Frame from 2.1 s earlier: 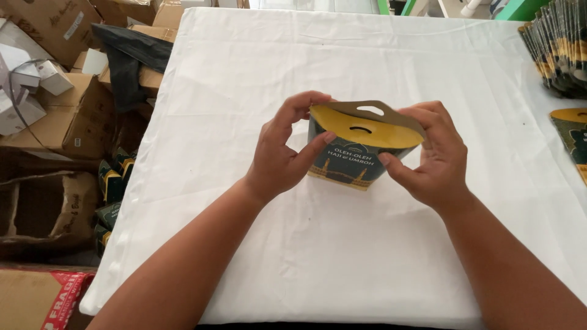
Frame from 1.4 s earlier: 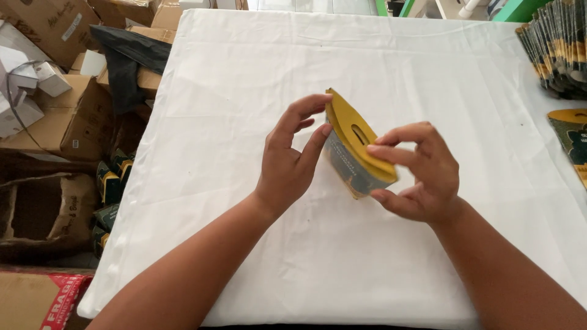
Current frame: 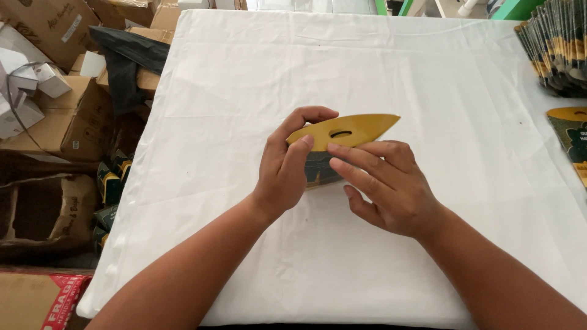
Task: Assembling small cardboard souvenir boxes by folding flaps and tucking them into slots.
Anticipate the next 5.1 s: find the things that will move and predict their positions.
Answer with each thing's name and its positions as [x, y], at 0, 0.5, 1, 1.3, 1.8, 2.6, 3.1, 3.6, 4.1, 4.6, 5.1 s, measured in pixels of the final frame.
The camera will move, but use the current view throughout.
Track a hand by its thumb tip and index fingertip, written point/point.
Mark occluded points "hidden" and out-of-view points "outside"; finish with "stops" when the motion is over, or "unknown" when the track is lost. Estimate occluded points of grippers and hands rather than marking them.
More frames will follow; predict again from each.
green and yellow cardboard souvenir box: [334, 148] [336, 159] [341, 160] [348, 160] [347, 160] [342, 160] [339, 163] [339, 159] [335, 150] [342, 125] [336, 124]
left hand: [306, 136]/[333, 120] [304, 139]/[334, 120] [321, 141]/[335, 130] [318, 143]/[335, 144] [316, 145]/[333, 149] [329, 164]/[328, 132] [302, 138]/[318, 116] [298, 124]/[315, 110] [301, 117]/[310, 100] [297, 110]/[284, 92] [330, 131]/[339, 135]
right hand: [349, 179]/[336, 164] [379, 147]/[377, 139] [389, 138]/[384, 129] [389, 142]/[367, 130] [403, 136]/[369, 128] [367, 133]/[369, 119] [348, 101]/[332, 80] [354, 61]/[370, 20] [358, 136]/[344, 134] [351, 163]/[388, 109] [328, 186]/[330, 151]

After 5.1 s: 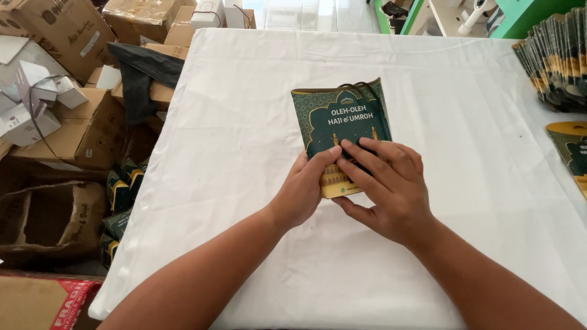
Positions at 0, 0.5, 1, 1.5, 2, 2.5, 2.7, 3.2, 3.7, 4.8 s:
green and yellow cardboard souvenir box: [343, 136] [314, 95] outside [93, 229] hidden hidden hidden hidden hidden hidden
green and yellow cardboard souvenir box: [573, 154] [573, 154] [573, 154] [573, 154] [573, 154] [554, 130] [568, 138] [534, 102] [340, 88] [348, 106]
left hand: [337, 142]/[346, 147] [295, 107]/[294, 106] [21, 197]/[9, 185] [15, 235]/[19, 242] [256, 131]/[250, 104] [305, 162]/[294, 140] [312, 156]/[303, 137] [343, 154]/[334, 125] [301, 107]/[307, 112] [303, 122]/[314, 110]
right hand: [335, 194]/[338, 161] [340, 207]/[358, 157] [342, 179]/[338, 151] unknown

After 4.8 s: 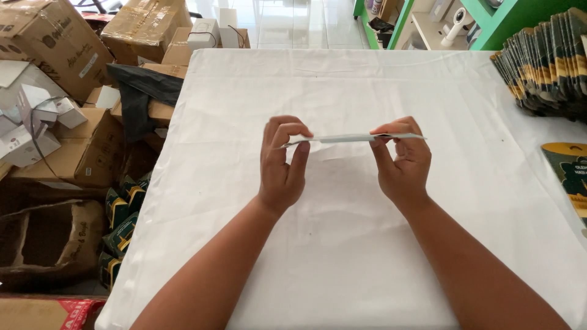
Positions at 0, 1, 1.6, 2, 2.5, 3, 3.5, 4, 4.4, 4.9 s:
green and yellow cardboard souvenir box: [349, 139] [349, 154] [344, 149] [354, 152] [349, 154] [345, 154] [341, 153] [351, 155] [356, 156] [359, 158]
left hand: [303, 143]/[313, 131] [356, 189]/[324, 110] [351, 177]/[328, 121] [336, 162]/[339, 143] [331, 151]/[337, 149] [318, 147]/[327, 144] [306, 135]/[324, 132] [354, 182]/[361, 160] [357, 181]/[362, 166] [353, 180]/[359, 162]
right hand: [374, 133]/[372, 133] [350, 180]/[370, 114] [359, 159]/[357, 142] [360, 156]/[347, 141] [371, 154]/[359, 148] [372, 145]/[371, 142] [365, 166]/[380, 144] [391, 175]/[389, 149] [396, 172]/[401, 162] [384, 163]/[378, 156]

